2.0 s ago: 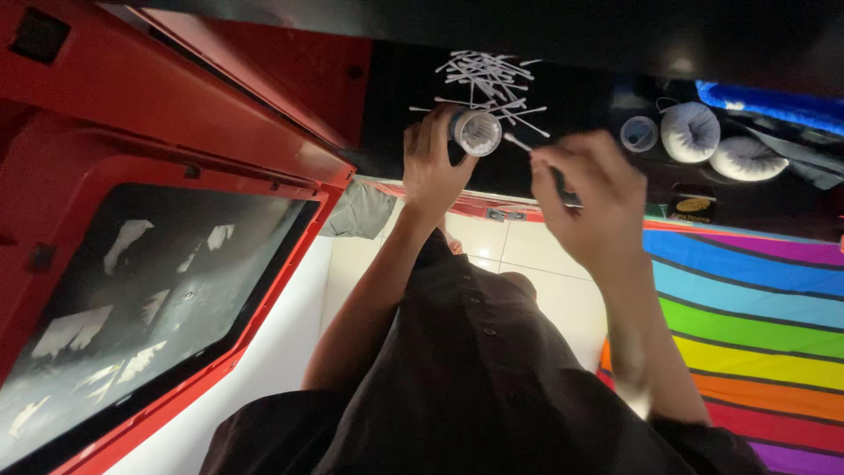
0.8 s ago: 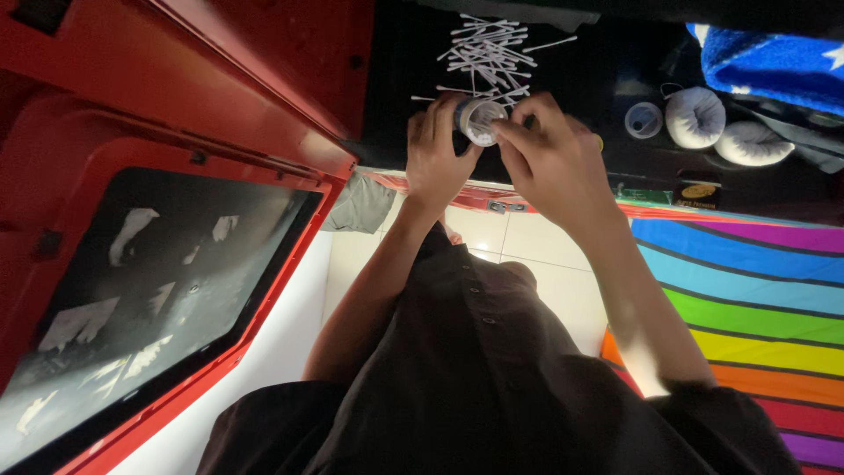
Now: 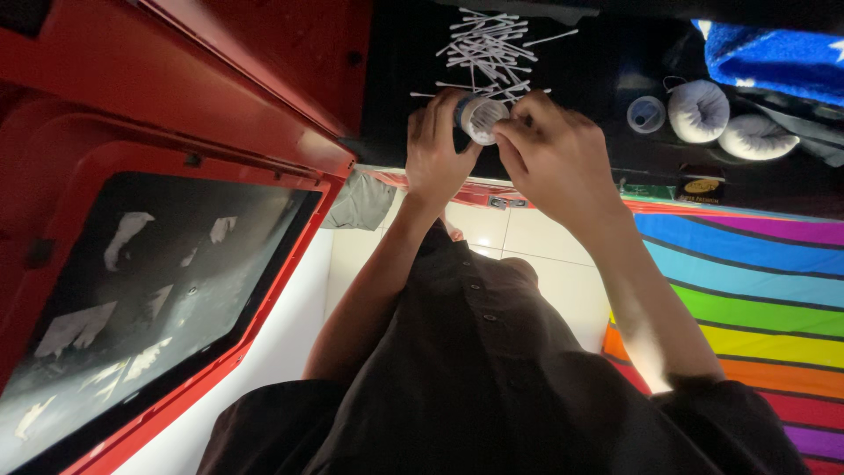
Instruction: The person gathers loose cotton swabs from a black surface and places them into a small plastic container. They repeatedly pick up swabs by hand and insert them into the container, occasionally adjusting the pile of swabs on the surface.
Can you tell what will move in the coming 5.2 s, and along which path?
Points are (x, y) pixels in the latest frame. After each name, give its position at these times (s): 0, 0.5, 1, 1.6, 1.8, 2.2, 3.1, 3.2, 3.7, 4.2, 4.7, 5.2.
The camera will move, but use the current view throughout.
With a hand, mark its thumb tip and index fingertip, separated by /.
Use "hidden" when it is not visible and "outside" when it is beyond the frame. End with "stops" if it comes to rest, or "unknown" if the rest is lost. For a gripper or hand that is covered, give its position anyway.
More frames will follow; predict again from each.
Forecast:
white cotton swab: hidden hidden (537, 94) (537, 94) (537, 94) (537, 94) (505, 124) (494, 128) hidden hidden hidden hidden
right hand: (498, 139)/(502, 133) (509, 133)/(505, 121) (514, 145)/(498, 126) (519, 152)/(490, 124) (518, 153)/(494, 133) (535, 94)/(550, 62) (519, 133)/(516, 123) (504, 139)/(508, 134) (488, 139)/(484, 132) (480, 142)/(481, 119) (478, 140)/(479, 121) (545, 92)/(544, 73)

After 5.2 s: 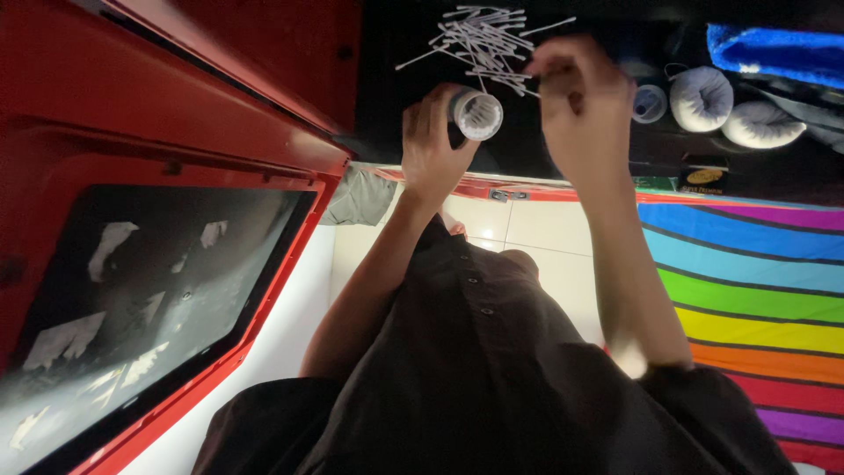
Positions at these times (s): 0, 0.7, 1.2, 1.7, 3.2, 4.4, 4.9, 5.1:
white cotton swab: hidden (510, 81) (493, 120) hidden hidden hidden hidden hidden
white cotton swab: hidden hidden hidden hidden hidden hidden (538, 66) (521, 99)
right hand: (537, 78)/(535, 58) (532, 86)/(534, 80) (511, 143)/(515, 135) (468, 133)/(470, 125) (471, 133)/(473, 126) (529, 95)/(531, 93) (555, 85)/(560, 79) (546, 120)/(550, 114)

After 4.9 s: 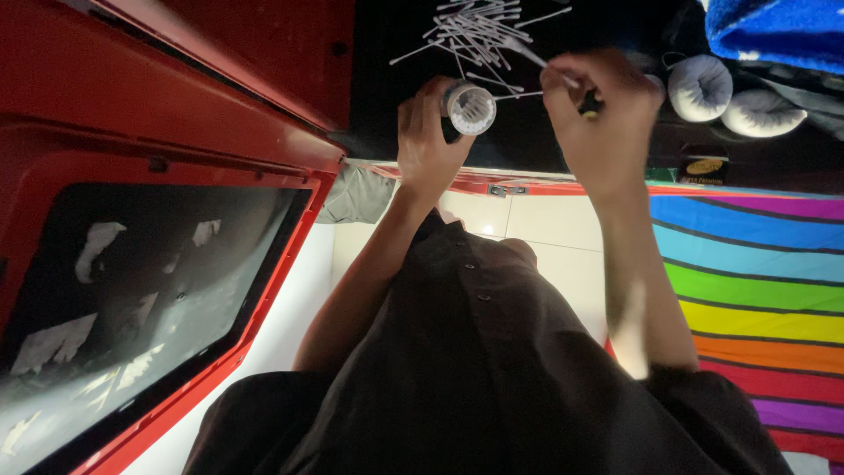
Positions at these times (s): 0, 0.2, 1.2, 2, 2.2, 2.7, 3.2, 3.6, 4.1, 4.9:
white cotton swab: (531, 55) (513, 89) (478, 112) hidden hidden hidden hidden hidden hidden hidden
white cotton swab: hidden hidden hidden hidden (526, 55) (476, 118) hidden hidden hidden hidden
right hand: (548, 75)/(553, 69) (539, 110)/(542, 104) (495, 129)/(487, 117) (530, 72)/(534, 73) (553, 78)/(559, 75) (482, 132)/(490, 121) (489, 133)/(485, 121) (534, 100)/(527, 75) (525, 99)/(521, 101) (490, 127)/(494, 111)

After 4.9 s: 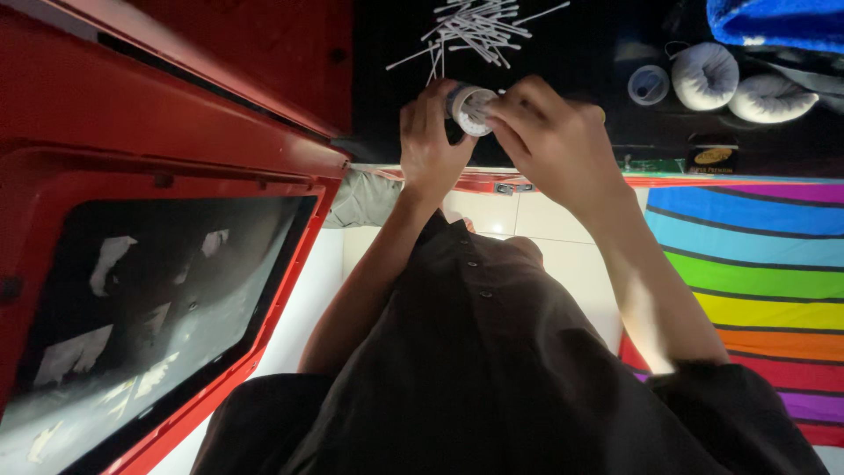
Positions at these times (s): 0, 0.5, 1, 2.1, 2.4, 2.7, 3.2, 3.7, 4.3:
white cotton swab: (504, 92) (504, 92) (504, 92) (534, 74) (498, 106) hidden hidden hidden hidden
right hand: (488, 122)/(491, 106) (500, 132)/(498, 121) (531, 100)/(523, 84) (547, 88)/(547, 83) (497, 111)/(507, 105) (492, 117)/(497, 99) (501, 118)/(491, 103) (549, 50)/(554, 45) (561, 42)/(561, 29)

